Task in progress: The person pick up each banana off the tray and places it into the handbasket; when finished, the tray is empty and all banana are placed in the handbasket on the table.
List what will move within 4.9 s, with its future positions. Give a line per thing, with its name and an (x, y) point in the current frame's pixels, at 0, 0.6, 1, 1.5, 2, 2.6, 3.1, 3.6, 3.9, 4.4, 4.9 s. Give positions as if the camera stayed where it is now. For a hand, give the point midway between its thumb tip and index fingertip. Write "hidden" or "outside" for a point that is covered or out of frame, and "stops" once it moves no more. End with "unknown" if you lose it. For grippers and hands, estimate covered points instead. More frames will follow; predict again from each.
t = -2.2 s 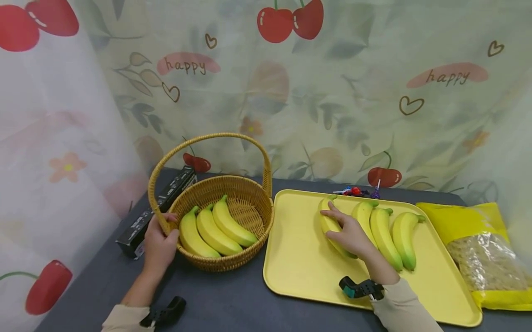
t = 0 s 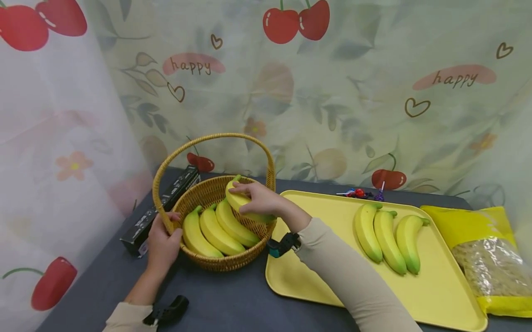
right hand: (236, 199) (237, 204) (236, 207) (236, 205) (236, 203) (250, 199) (286, 206) (329, 210) (345, 213) (350, 216) (350, 219)

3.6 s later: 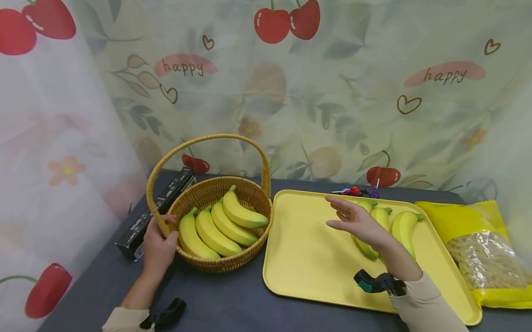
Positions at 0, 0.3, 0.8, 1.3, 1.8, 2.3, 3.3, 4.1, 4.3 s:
yellow banana: (362, 243) (362, 243) (362, 243) (357, 228) (352, 228) (349, 230) (336, 223) (286, 224) (262, 221)
right hand: (324, 208) (340, 211) (346, 213) (346, 217) (346, 220) (342, 221) (330, 223) (286, 227) (266, 225)

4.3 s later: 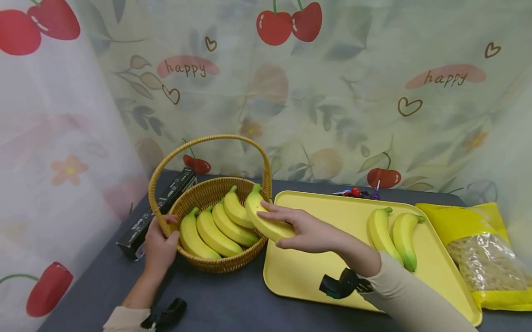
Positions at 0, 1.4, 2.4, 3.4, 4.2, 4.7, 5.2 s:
yellow banana: (264, 220) (223, 207) (224, 220) stops
right hand: (267, 226) (220, 204) (222, 213) (249, 206) (317, 216) (354, 215) (369, 219)

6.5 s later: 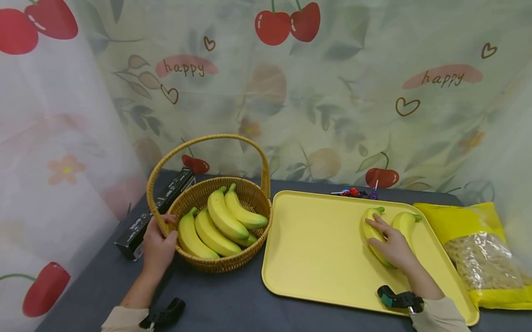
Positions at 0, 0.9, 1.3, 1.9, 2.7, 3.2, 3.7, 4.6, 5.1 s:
yellow banana: (373, 238) (361, 232) (348, 232) (321, 232) (267, 234) (224, 220) (219, 217) (205, 220) (205, 225)
right hand: (363, 226) (351, 220) (336, 224) (315, 233) (267, 239) (225, 223) (211, 207) (200, 208) (202, 214)

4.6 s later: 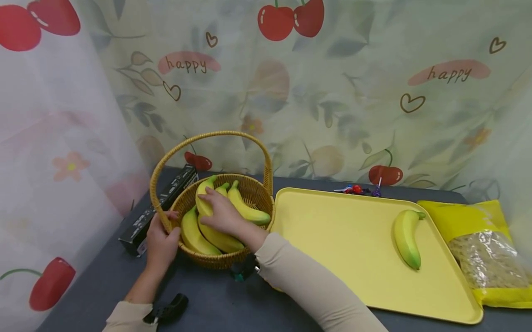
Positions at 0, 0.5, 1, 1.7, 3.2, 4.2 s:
right hand: (203, 205) (205, 211) (209, 202) (287, 193) (399, 220) (395, 226)

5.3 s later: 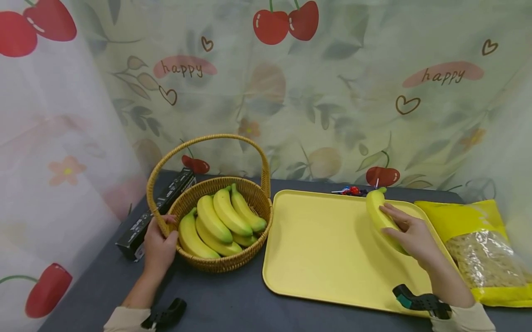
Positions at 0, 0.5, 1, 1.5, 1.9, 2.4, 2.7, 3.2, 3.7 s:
yellow banana: (382, 222) (353, 220) (321, 220) (276, 216) (225, 212) (201, 214) (195, 216) (190, 224) (193, 225)
right hand: (377, 213) (347, 215) (318, 223) (277, 219) (228, 211) (200, 207) (193, 208) (191, 216) (192, 216)

